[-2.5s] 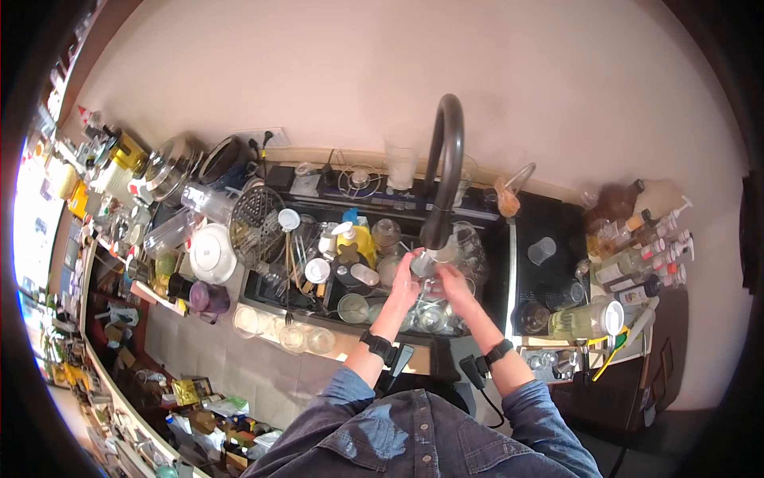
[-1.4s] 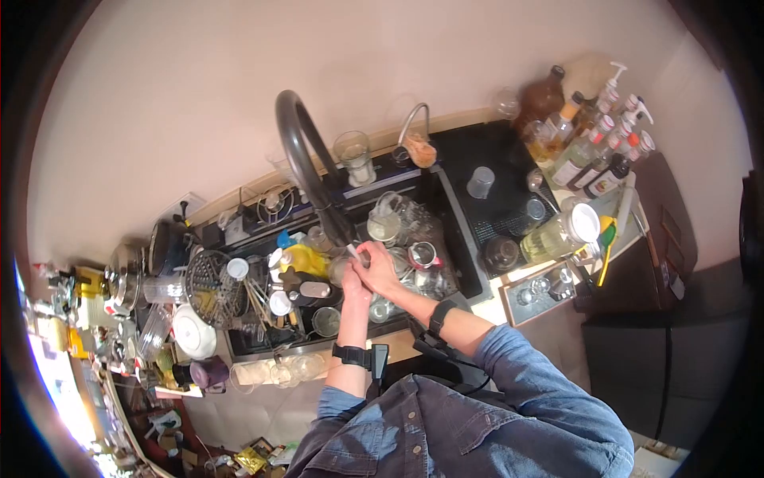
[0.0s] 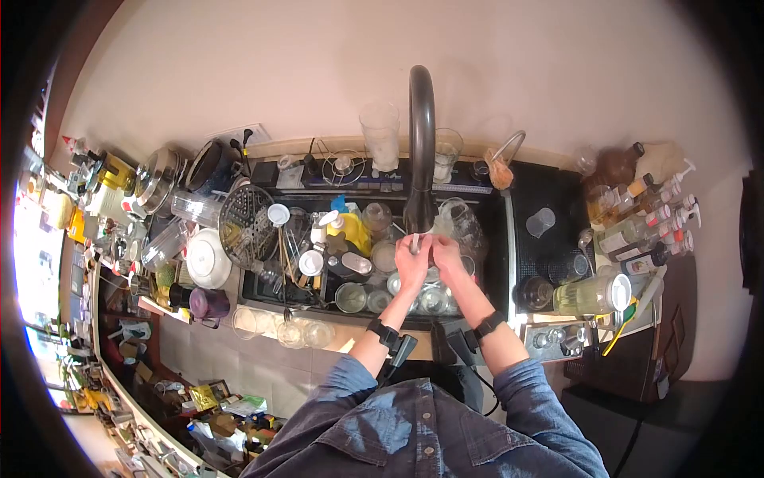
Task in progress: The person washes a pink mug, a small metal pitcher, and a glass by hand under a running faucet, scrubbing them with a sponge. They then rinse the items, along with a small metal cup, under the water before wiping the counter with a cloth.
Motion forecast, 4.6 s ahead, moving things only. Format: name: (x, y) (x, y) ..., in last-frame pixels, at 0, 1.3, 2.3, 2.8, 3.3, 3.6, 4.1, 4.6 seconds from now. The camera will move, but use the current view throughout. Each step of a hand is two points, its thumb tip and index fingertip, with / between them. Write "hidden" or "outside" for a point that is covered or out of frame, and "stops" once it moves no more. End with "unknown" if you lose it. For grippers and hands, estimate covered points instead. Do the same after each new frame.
small metal pitcher: (421, 249) (411, 245) (410, 247) (411, 243) (424, 257) (421, 259) (429, 264) (416, 265)
left hand: (422, 237)/(419, 238) (412, 247)/(410, 240) (410, 241)/(413, 247) (401, 243)/(407, 245) (416, 238)/(420, 244) (412, 239)/(425, 243) (431, 254)/(425, 253) (404, 250)/(409, 254)
right hand: (430, 237)/(423, 239) (414, 233)/(415, 239) (403, 245)/(411, 241) (411, 228)/(415, 229) (425, 255)/(426, 243) (422, 271)/(425, 253) (437, 252)/(427, 259) (420, 282)/(418, 256)

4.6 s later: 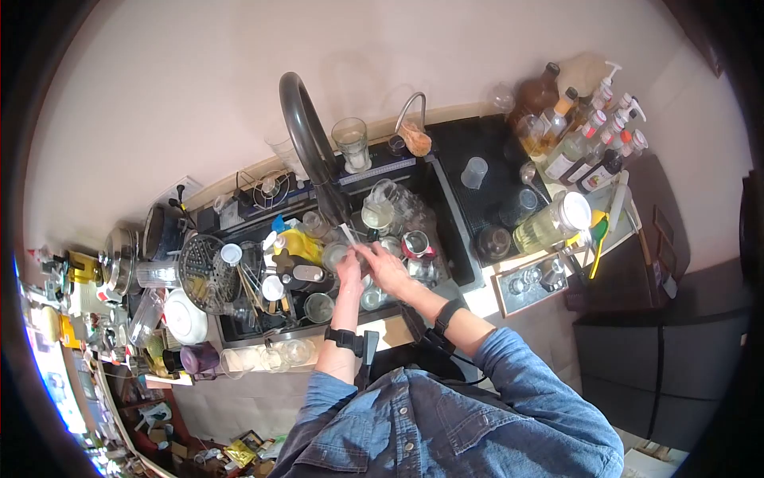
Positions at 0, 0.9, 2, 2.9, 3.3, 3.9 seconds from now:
small metal pitcher: (359, 256) (471, 267) (494, 279) stops
small glass infuser: (532, 276) (532, 276) (532, 278) (502, 239) (497, 235) (486, 235)
left hand: (349, 246)/(357, 248) (370, 261)/(366, 265) (379, 265)/(376, 267) stops
right hand: (371, 270)/(358, 247) (457, 272)/(478, 257) (522, 275)/(531, 265) (494, 234)/(505, 232) (484, 244)/(499, 222) (473, 251)/(480, 221)

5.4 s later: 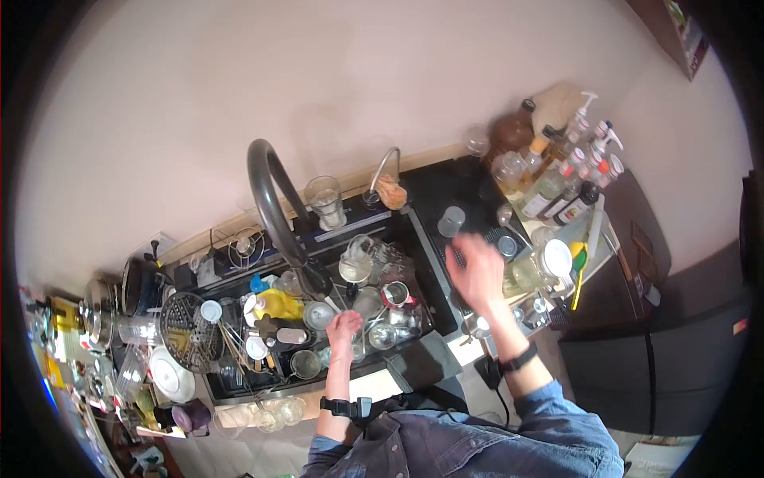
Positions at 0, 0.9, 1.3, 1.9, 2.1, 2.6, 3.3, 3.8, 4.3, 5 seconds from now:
small glass lid: hidden (515, 320) (472, 159) (474, 142) (476, 141) hidden hidden hidden hidden hidden
small clear glass cup: (290, 410) (290, 410) (290, 410) (290, 410) (290, 410) (290, 410) (286, 408) (292, 390) (331, 303) (328, 308)
left hand: (346, 313)/(353, 313) (342, 308)/(347, 306) (342, 312)/(345, 309) (349, 316)/(352, 316) (354, 316)/(356, 316) (323, 361)/(312, 356) (299, 418)/(287, 403) (297, 399)/(283, 386) (325, 289)/(334, 285) (315, 300)/(330, 297)
right hand: (460, 248)/(467, 240) (508, 322)/(521, 311) (469, 165)/(483, 156) (479, 130)/(487, 122) (477, 126)/(488, 116) (334, 285)/(337, 289) (324, 283)/(324, 294) (327, 288)/(328, 300) (333, 304)/(333, 288) (321, 305)/(330, 303)

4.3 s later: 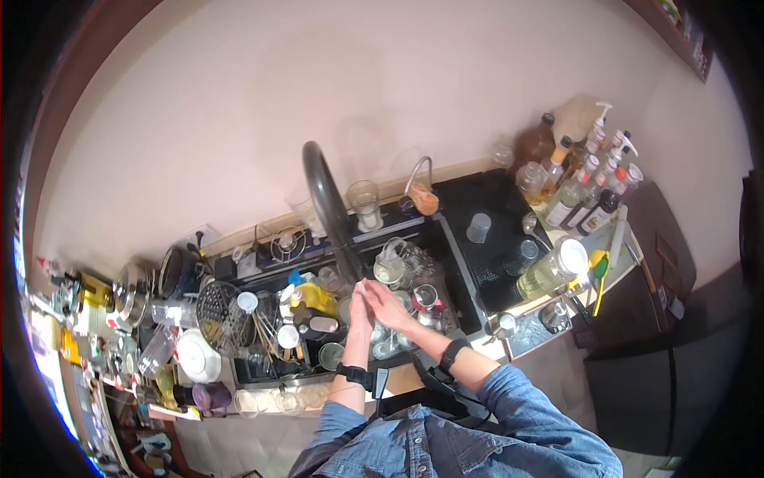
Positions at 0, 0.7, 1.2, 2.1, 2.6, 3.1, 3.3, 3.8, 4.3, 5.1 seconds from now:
left hand: (359, 282)/(368, 281) (349, 293)/(363, 293) (362, 287)/(365, 291) (353, 296)/(370, 290) (358, 290)/(369, 290) (353, 287)/(364, 284) (351, 291)/(356, 289) (365, 292)/(362, 289) (359, 285)/(366, 284) (377, 298)/(361, 287)
right hand: (366, 294)/(366, 281) (354, 296)/(363, 296) (367, 280)/(371, 294) (359, 297)/(364, 287) (364, 280)/(359, 293) (360, 285)/(370, 290) (358, 281)/(366, 280) (361, 282)/(367, 293) (365, 276)/(368, 287) (374, 279)/(361, 289)

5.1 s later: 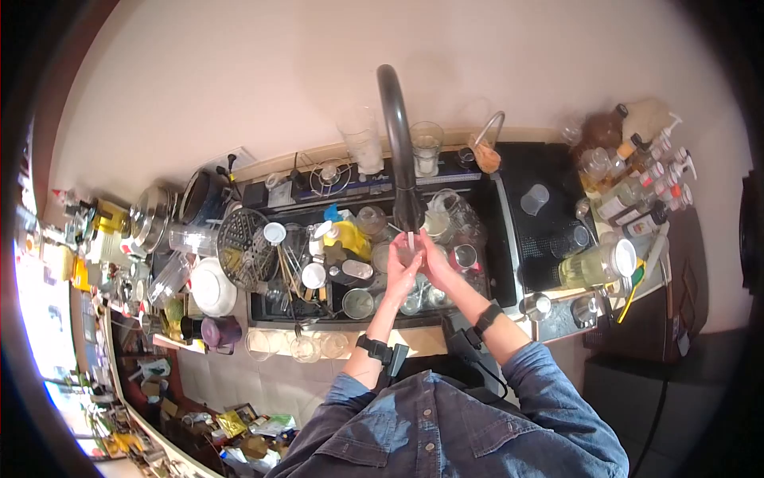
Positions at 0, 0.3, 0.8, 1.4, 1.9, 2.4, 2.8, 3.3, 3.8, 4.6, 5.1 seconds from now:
small clear glass cup: (408, 251) (409, 253) (427, 260) (535, 243) stops
small clear glass cup: (333, 345) (333, 345) (333, 345) (334, 345) (335, 340) (407, 242) (406, 248) (398, 251) (411, 250) (414, 253) (407, 248)
left hand: (423, 252)/(407, 236) (415, 248)/(406, 241) (407, 267)/(405, 274) (350, 350)/(342, 330) (354, 343)/(345, 325) (420, 236)/(408, 237) (395, 231)/(410, 233) (392, 235)/(406, 245) (412, 243)/(417, 239) (415, 234)/(416, 237) (397, 235)/(404, 232)
right hand: (424, 230)/(406, 238) (423, 234)/(404, 245) (429, 272)/(440, 253) (526, 255)/(537, 234) (409, 239)/(413, 251) (424, 229)/(411, 235) (410, 245)/(415, 237) (395, 236)/(404, 244) (410, 228)/(408, 233) (421, 240)/(410, 239) (405, 259)/(415, 232)

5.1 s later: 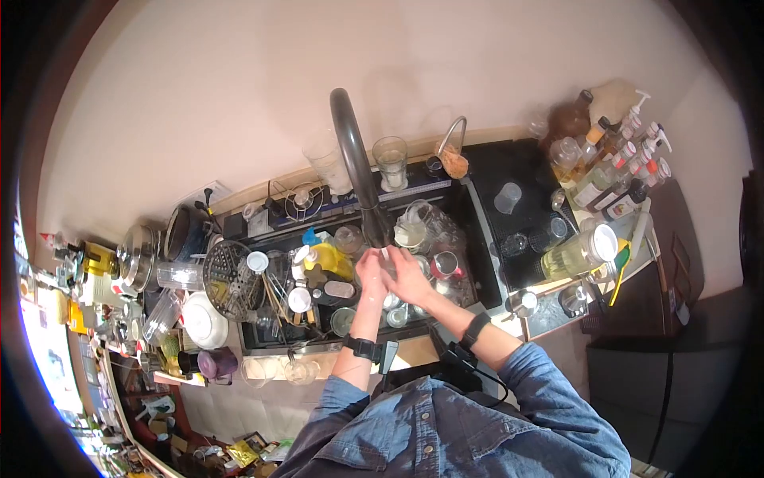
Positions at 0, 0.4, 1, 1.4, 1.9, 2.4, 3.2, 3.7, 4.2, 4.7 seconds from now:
small clear glass cup: (384, 263) (372, 261) (389, 262) (389, 263) (396, 273) (500, 231) (515, 242) (515, 242) (486, 256) (486, 256)
small clear glass cup: (301, 369) (301, 369) (301, 369) (301, 369) (301, 369) (301, 369) (301, 373) (305, 368) (316, 356) (307, 360)
left hand: (374, 251)/(380, 248) (361, 246)/(372, 243) (386, 247)/(385, 247) (381, 255)/(388, 251) (387, 276)/(384, 280) (315, 336)/(293, 331) (308, 371)/(289, 362) (304, 363)/(285, 358) (312, 353)/(288, 352) (298, 357)/(277, 357)
right hand: (383, 274)/(390, 246) (366, 255)/(371, 241) (392, 252)/(391, 255) (390, 269)/(394, 251) (401, 278)/(403, 262) (496, 235)/(502, 218) (511, 244)/(523, 226) (513, 243)/(521, 225) (351, 364)/(339, 350) (315, 378)/(305, 366)

